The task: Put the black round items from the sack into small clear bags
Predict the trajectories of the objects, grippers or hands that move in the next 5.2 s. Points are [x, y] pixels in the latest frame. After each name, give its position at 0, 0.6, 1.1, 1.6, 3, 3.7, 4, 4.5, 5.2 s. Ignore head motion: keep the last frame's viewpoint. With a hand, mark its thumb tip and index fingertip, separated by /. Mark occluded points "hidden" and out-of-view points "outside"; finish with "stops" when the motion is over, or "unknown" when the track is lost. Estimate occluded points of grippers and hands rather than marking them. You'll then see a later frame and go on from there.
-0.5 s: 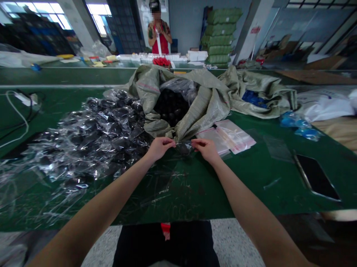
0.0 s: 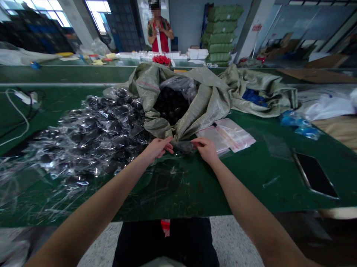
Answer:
black round item in clear bag: [185, 148] [185, 147] [185, 148] [184, 148] [185, 147] [186, 144] [183, 146] [107, 103] hidden
left hand: [174, 137]/[172, 148] [180, 152]/[176, 156] [179, 151]/[176, 154] [174, 147]/[174, 150] [181, 150]/[177, 151] [185, 149]/[182, 149] [180, 150]/[177, 150] [110, 109]/[108, 103] [101, 117]/[137, 120]
right hand: [195, 144]/[190, 143] [195, 144]/[191, 143] [195, 144]/[192, 142] [195, 144]/[191, 142] [192, 149]/[194, 150] [194, 146]/[193, 141] [190, 149]/[188, 144] [186, 145]/[186, 144] [130, 140]/[135, 134]

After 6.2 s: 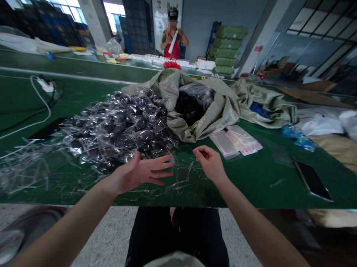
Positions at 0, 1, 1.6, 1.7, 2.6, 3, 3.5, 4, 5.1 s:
black round item: hidden hidden hidden [196, 109] hidden hidden [188, 122] hidden hidden
small clear plastic bag: hidden hidden hidden hidden hidden [226, 144] [230, 123] [185, 109] [196, 108]
left hand: [140, 150]/[169, 158] [195, 141]/[194, 141] [197, 108]/[194, 104] [198, 107]/[198, 103] [199, 141]/[206, 140] [196, 134]/[201, 130] [197, 113]/[196, 117] [185, 109]/[185, 114] [201, 109]/[196, 117]
right hand: [195, 152]/[194, 154] [223, 185]/[213, 174] [234, 172]/[229, 166] [238, 170]/[231, 167] [221, 145]/[221, 146] [226, 144]/[226, 145] [232, 121]/[231, 123] [186, 121]/[188, 129] [201, 111]/[199, 109]

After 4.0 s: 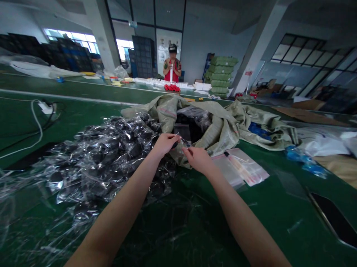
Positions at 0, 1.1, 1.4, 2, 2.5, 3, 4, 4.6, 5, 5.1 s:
small clear plastic bag: [182, 136] [193, 135] [192, 142] [191, 142] [191, 142] [194, 137] [203, 138] [201, 136] stops
left hand: [182, 136]/[182, 140] [198, 137]/[194, 144] [195, 137]/[194, 145] [197, 143]/[195, 149] [195, 138]/[189, 146] [198, 137]/[193, 143] [197, 137]/[195, 141] [200, 137]/[198, 141] [198, 137]/[195, 140] [198, 137]/[195, 140]
right hand: [183, 150]/[186, 157] [199, 138]/[197, 136] [194, 141]/[193, 136] [197, 142]/[192, 141] [194, 143]/[189, 141] [197, 139]/[195, 140] [207, 139]/[205, 143] [204, 138]/[203, 144] [209, 138]/[208, 143] [209, 137]/[208, 142]

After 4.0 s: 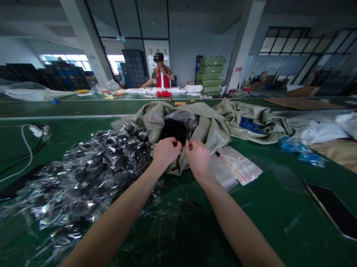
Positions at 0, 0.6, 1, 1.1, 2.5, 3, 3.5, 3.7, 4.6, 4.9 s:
black round item: hidden hidden hidden hidden [174, 142] [178, 148] [191, 136] [188, 138] stops
small clear plastic bag: [185, 142] [184, 141] [184, 141] [183, 139] [178, 136] [171, 140] [182, 142] [182, 143] [185, 144] [186, 143]
left hand: [179, 142]/[178, 146] [181, 142]/[182, 146] [180, 142]/[178, 146] [179, 142]/[178, 145] [173, 134]/[175, 136] [168, 131]/[168, 135] [179, 137]/[176, 141] [178, 135]/[175, 139] [181, 136]/[179, 142] [181, 135]/[180, 143]
right hand: [188, 142]/[188, 147] [186, 142]/[186, 148] [191, 142]/[190, 147] [190, 141]/[190, 146] [172, 151]/[176, 149] [176, 151]/[176, 146] [186, 139]/[191, 133] [184, 144]/[187, 132] [187, 146]/[188, 137] [188, 146]/[188, 133]

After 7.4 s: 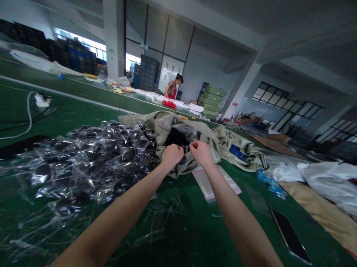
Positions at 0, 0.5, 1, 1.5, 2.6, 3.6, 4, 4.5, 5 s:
black round item: [182, 159] [182, 165] [182, 164] [186, 162] [185, 164] [187, 166] [187, 165] [194, 163] [197, 161]
small clear plastic bag: [185, 154] [183, 159] [183, 159] [185, 156] [185, 161] [187, 163] [187, 160] [195, 158] [197, 157]
left hand: [180, 148]/[180, 153] [183, 148]/[183, 152] [185, 145]/[185, 150] [185, 144]/[183, 148] [188, 152]/[188, 153] [186, 152]/[187, 153] [182, 145]/[182, 145] [171, 137]/[166, 140] [193, 155]/[192, 156]
right hand: [192, 145]/[189, 146] [188, 149]/[186, 150] [184, 156]/[187, 157] [194, 152]/[193, 154] [189, 153]/[187, 153] [190, 155]/[187, 156] [190, 153]/[190, 155] [200, 148]/[199, 150] [204, 147]/[203, 149]

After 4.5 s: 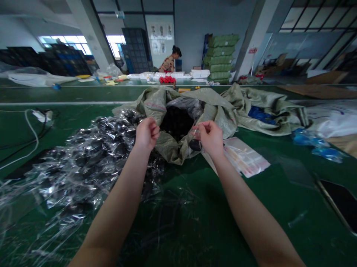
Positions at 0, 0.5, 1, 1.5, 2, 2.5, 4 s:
black round item: [195, 145] [198, 142] [185, 135] [186, 135] [189, 137] [187, 145] [190, 149]
small clear plastic bag: [195, 138] [197, 136] [184, 126] [184, 128] [187, 130] [186, 142] [189, 148]
left hand: [156, 118]/[151, 124] [191, 135]/[191, 137] [176, 121]/[176, 127] [176, 122]/[174, 128] [181, 125]/[180, 130] [179, 138]/[179, 138] [183, 149]/[180, 151]
right hand: [198, 123]/[199, 127] [204, 120]/[204, 124] [192, 133]/[192, 133] [195, 133]/[194, 135] [197, 126]/[197, 128] [194, 137]/[194, 133] [197, 141]/[194, 139]

